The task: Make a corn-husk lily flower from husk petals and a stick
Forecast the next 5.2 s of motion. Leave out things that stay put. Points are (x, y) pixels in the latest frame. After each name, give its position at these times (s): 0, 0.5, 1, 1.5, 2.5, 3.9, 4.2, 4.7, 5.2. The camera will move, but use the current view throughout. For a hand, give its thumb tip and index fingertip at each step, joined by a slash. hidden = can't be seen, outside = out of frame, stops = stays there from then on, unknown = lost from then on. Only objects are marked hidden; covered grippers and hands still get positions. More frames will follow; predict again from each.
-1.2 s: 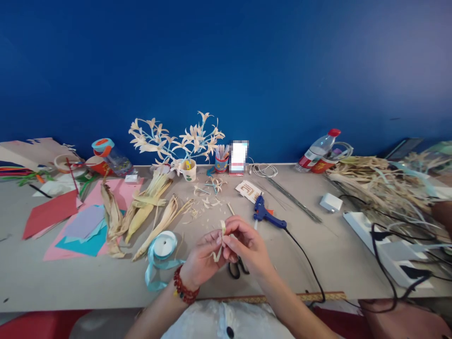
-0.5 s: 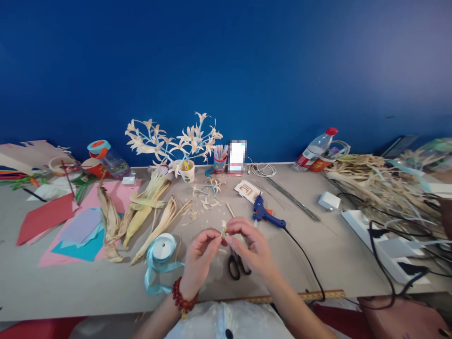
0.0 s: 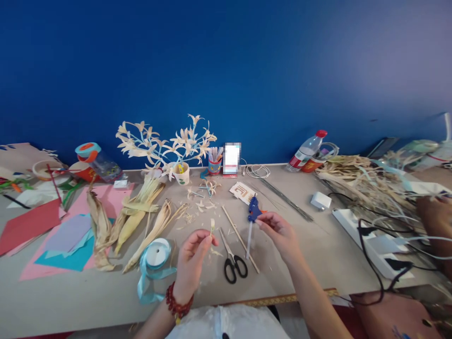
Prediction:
blue hot glue gun: (255, 211) (255, 211) (255, 213) (256, 211) hidden (241, 254) (240, 254) (242, 233) (247, 219)
stick with partly made husk flower: (212, 230) (149, 219) (177, 217) (190, 223) (209, 225) (208, 226) (207, 226) (200, 226) (170, 221)
left hand: (208, 237)/(212, 239) (151, 224)/(152, 222) (176, 226)/(179, 225) (188, 230)/(191, 230) (206, 232)/(209, 237) (206, 232)/(208, 238) (205, 232)/(209, 237) (197, 233)/(201, 238) (170, 228)/(173, 231)
right hand: (258, 220)/(259, 220) (274, 220)/(280, 239) (270, 223)/(271, 222) (264, 217)/(261, 209) unknown

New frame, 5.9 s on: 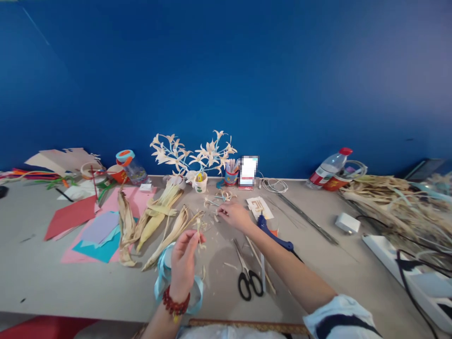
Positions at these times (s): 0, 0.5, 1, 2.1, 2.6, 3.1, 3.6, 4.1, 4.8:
stick with partly made husk flower: (198, 227) (224, 229) (230, 236) (235, 239) stops
small corn-husk petal: (217, 216) (234, 235) (241, 246) (240, 232) stops
left hand: (198, 235)/(199, 237) (223, 233)/(224, 238) (230, 240)/(229, 246) (233, 242)/(233, 249) (234, 242)/(234, 248) (234, 242)/(234, 249) stops
right hand: (221, 212)/(219, 215) (234, 233)/(239, 238) (244, 248)/(239, 239) (243, 235)/(245, 238) (243, 233)/(245, 234) (242, 235)/(243, 233) (242, 237)/(245, 236) stops

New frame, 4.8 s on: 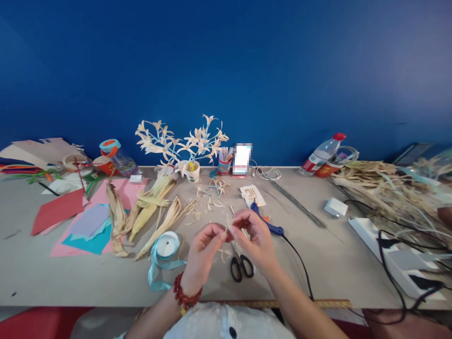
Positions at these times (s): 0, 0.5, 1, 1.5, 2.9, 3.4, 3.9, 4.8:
blue hot glue gun: (258, 215) (258, 215) (257, 218) (257, 219) (255, 253) (256, 254) (254, 254) (262, 220)
stick with partly made husk flower: (227, 228) (228, 229) (221, 228) (217, 228) (218, 226) (218, 226) (218, 226) (193, 219)
small corn-husk petal: (229, 222) (229, 223) (223, 220) (221, 221) (214, 215) (214, 215) (214, 215) (187, 211)
left hand: (225, 232)/(226, 239) (226, 233)/(229, 238) (217, 231)/(222, 236) (214, 229)/(218, 234) (220, 227)/(221, 231) (220, 227)/(221, 230) (219, 227)/(221, 230) (195, 222)/(195, 227)
right hand: (232, 227)/(235, 226) (233, 226)/(236, 227) (260, 223)/(259, 220) (269, 229)/(261, 217) (250, 259)/(250, 256) (250, 259)/(253, 257) (250, 260)/(253, 259) (268, 228)/(265, 222)

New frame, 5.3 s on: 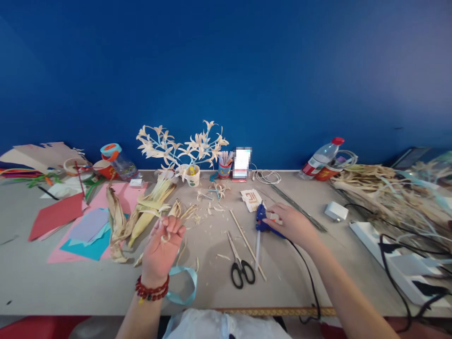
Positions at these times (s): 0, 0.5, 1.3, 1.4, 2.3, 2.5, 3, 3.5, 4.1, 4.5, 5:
stick with partly made husk flower: (162, 221) (175, 224) (187, 220) (186, 221) (187, 224) (187, 223) (218, 229) (218, 230) (228, 234) stops
small corn-husk petal: (155, 214) (168, 217) (181, 212) (180, 213) (181, 216) (181, 216) (212, 218) (212, 218) (222, 220) stops
small corn-husk petal: (210, 211) (210, 211) (210, 211) (210, 211) (205, 213) (205, 215) (228, 238) (234, 246) (238, 230) (233, 229) (231, 228)
left hand: (166, 224)/(165, 226) (177, 226)/(177, 232) (190, 224)/(190, 230) (190, 225)/(190, 231) (189, 227)/(189, 233) (190, 226)/(190, 232) (218, 231)/(218, 236) (221, 231)/(220, 238) (227, 236)/(228, 243) stops
right hand: (265, 218)/(266, 214) (210, 208)/(211, 211) (215, 208)/(214, 209) (213, 207)/(213, 208) (210, 212)/(205, 213) (212, 216)/(207, 216) (228, 241)/(224, 238) (235, 247)/(232, 247) (238, 229)/(238, 230) (234, 225)/(234, 226) (234, 225)/(232, 225)

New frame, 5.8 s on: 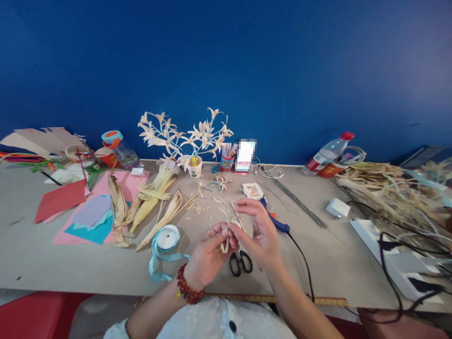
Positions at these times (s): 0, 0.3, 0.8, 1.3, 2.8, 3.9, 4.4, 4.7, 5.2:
blue hot glue gun: (268, 212) (268, 212) (268, 212) (268, 212) (268, 212) hidden (275, 248) (264, 250) (264, 250)
stick with partly made husk flower: (228, 227) (228, 227) (228, 227) (227, 226) (220, 230) (217, 224) (220, 216) stops
small corn-husk petal: (224, 212) (224, 212) (224, 212) (222, 214) (214, 226) (212, 220) (214, 209) stops
small corn-husk petal: (235, 221) (235, 221) (235, 222) (235, 222) (226, 221) (224, 215) (226, 206) stops
left hand: (228, 229)/(228, 237) (229, 230)/(229, 238) (230, 231)/(230, 237) (227, 231)/(228, 239) (218, 233)/(218, 234) (217, 227)/(216, 230) (219, 222)/(217, 226) (222, 224)/(220, 228) (222, 225)/(221, 227)
right hand: (237, 223)/(237, 213) (237, 223)/(236, 213) (236, 223)/(235, 211) (241, 226)/(243, 208) (224, 240)/(223, 227) unknown

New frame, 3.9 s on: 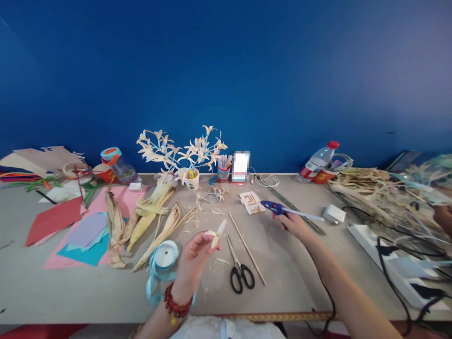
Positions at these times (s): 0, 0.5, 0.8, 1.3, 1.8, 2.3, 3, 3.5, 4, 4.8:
blue hot glue gun: hidden (272, 260) (262, 262) (262, 263) (262, 264) (261, 266) (258, 267) (258, 232) (262, 221) (262, 219)
stick with partly made husk flower: (215, 237) (218, 229) (220, 230) (220, 231) (220, 232) (219, 233) (217, 232) (205, 231) (175, 226) (186, 227)
small corn-husk petal: (210, 234) (211, 222) (213, 223) (214, 223) (214, 224) (213, 225) (211, 225) (199, 223) (169, 218) (179, 222)
small corn-husk petal: (222, 227) (223, 218) (225, 220) (225, 220) (225, 220) (224, 221) (223, 221) (210, 220) (178, 214) (190, 216)
left hand: (215, 241)/(215, 244) (217, 235)/(215, 239) (219, 237)/(218, 241) (220, 238)/(219, 240) (220, 238)/(219, 241) (219, 239)/(217, 241) (218, 239)/(216, 242) (205, 237)/(204, 245) (178, 232)/(179, 238) (186, 234)/(185, 239)

